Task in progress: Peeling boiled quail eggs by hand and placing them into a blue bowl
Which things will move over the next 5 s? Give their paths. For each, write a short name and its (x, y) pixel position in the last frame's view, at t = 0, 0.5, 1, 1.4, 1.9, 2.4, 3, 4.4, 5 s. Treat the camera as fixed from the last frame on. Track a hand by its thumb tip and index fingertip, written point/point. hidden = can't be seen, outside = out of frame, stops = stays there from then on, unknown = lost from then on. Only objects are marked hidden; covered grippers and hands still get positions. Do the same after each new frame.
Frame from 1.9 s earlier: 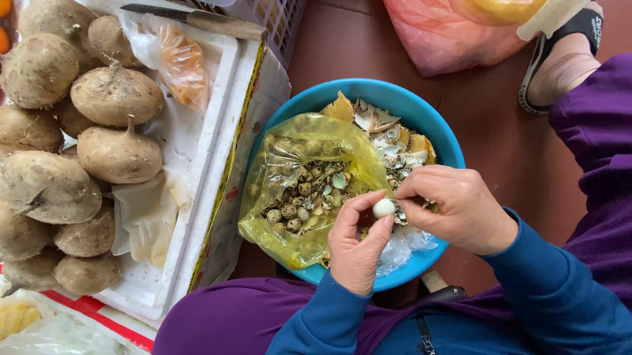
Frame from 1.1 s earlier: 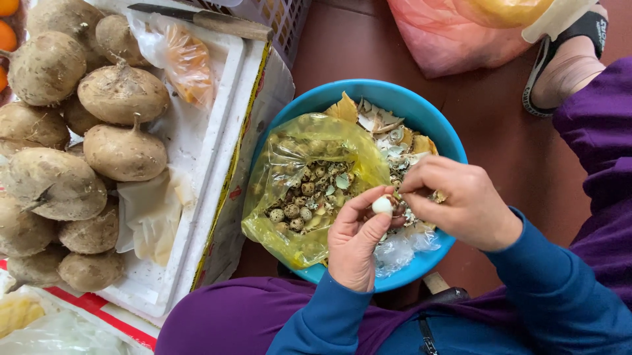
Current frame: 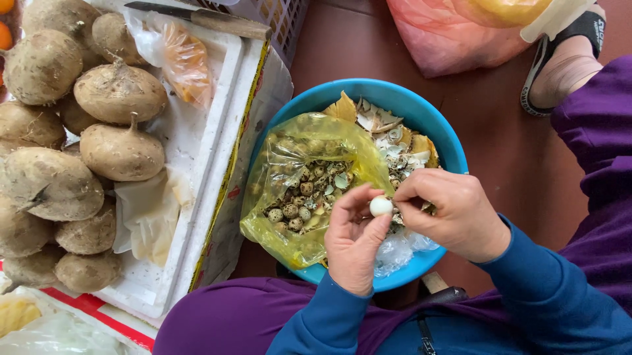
left hand: (389, 221)/(369, 188) (394, 220)/(372, 197) (397, 227)/(377, 204) (396, 225)/(379, 202) (383, 219)/(380, 192) (389, 221)/(375, 196) (383, 219)/(363, 183) (392, 220)/(378, 197) (390, 219)/(373, 196)
right hand: (405, 208)/(401, 202) (406, 196)/(395, 203) (396, 215)/(396, 206) (398, 211)/(399, 206) (422, 184)/(416, 175) (401, 207)/(399, 197) (405, 205)/(402, 197) (401, 207)/(396, 200) (401, 210)/(397, 207)

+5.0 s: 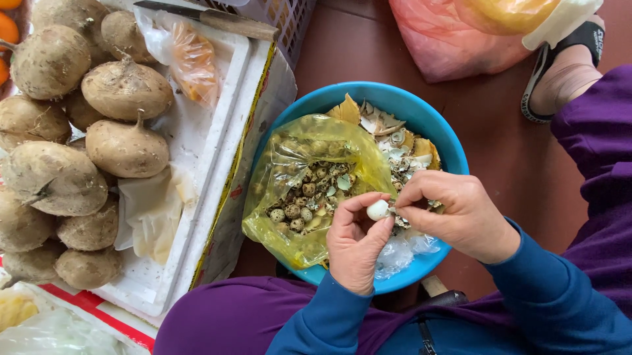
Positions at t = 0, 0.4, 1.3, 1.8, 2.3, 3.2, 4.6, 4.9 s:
boiled quail egg: (378, 210) (380, 210) (382, 209) (384, 211) (384, 212) (380, 214) (360, 205) (360, 205)
left hand: (393, 223)/(377, 199) (389, 225)/(381, 195) (396, 226)/(377, 204) (399, 224)/(379, 207) (395, 227)/(379, 205) (389, 227)/(379, 205) (339, 203)/(355, 196) (338, 200)/(357, 197)
right hand: (405, 214)/(402, 211) (421, 190)/(414, 182) (402, 212)/(400, 203) (400, 206)/(400, 204) (407, 217)/(406, 211) (408, 225)/(402, 218) (415, 205)/(410, 200) (424, 192)/(421, 189)

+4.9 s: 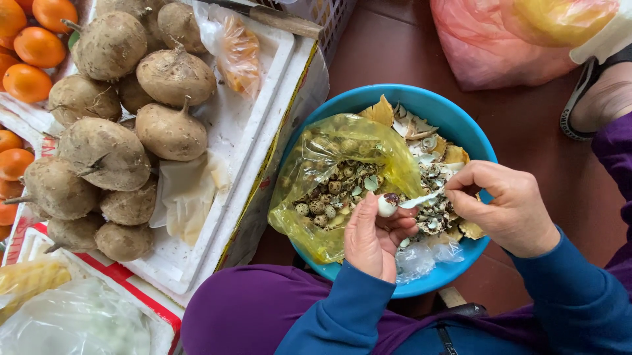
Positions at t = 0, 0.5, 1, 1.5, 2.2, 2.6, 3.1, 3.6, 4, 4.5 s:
boiled quail egg: (387, 205) (394, 208) (399, 209) (405, 208) (412, 213) (415, 220) stops
left hand: (366, 198)/(385, 198) (370, 198)/(400, 203) (376, 199)/(400, 201) (398, 209)/(406, 197) (412, 222)/(408, 202) (415, 227)/(411, 208) (407, 224)/(411, 208) (414, 224)/(412, 213) stops
right hand: (455, 197)/(452, 193) (455, 192)/(450, 176) (419, 214)/(416, 199) (424, 209)/(420, 197) (434, 210)/(430, 201) (438, 212)/(432, 206) (435, 220)/(431, 205) (434, 219)/(430, 210) stops

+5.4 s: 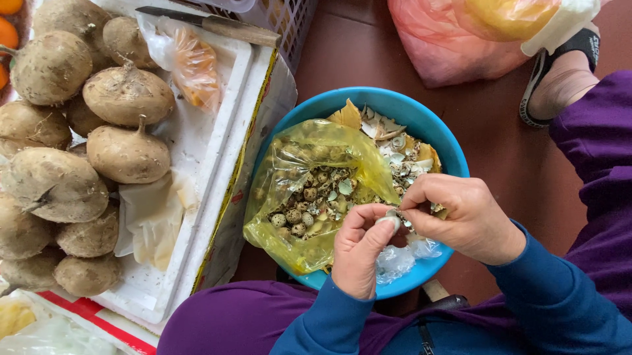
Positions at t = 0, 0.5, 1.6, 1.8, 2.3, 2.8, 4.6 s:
boiled quail egg: (389, 222) (387, 224) (386, 222) (385, 220) (384, 220) (384, 220) (377, 214)
left hand: (389, 226)/(389, 213) (394, 234)/(378, 198) (395, 232)/(385, 212) (397, 232)/(387, 209) (398, 234)/(366, 191) (397, 234)/(375, 214) (360, 217)/(372, 198)
right hand: (410, 218)/(409, 214) (423, 203)/(416, 192) (412, 220)/(407, 211) (410, 221)/(404, 209) (408, 220)/(404, 211) (411, 220)/(405, 209) (423, 200)/(422, 198)

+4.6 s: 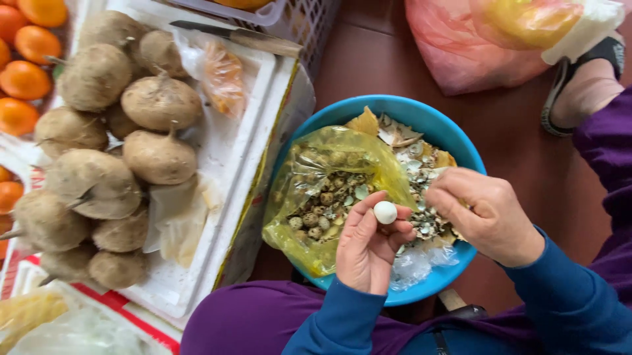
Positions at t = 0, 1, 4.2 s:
left hand: (368, 214)/(380, 196) (118, 354)/outside (349, 161)/(336, 139)
right hand: (431, 198)/(431, 196) (413, 187)/(408, 177) (385, 144)/(375, 137)

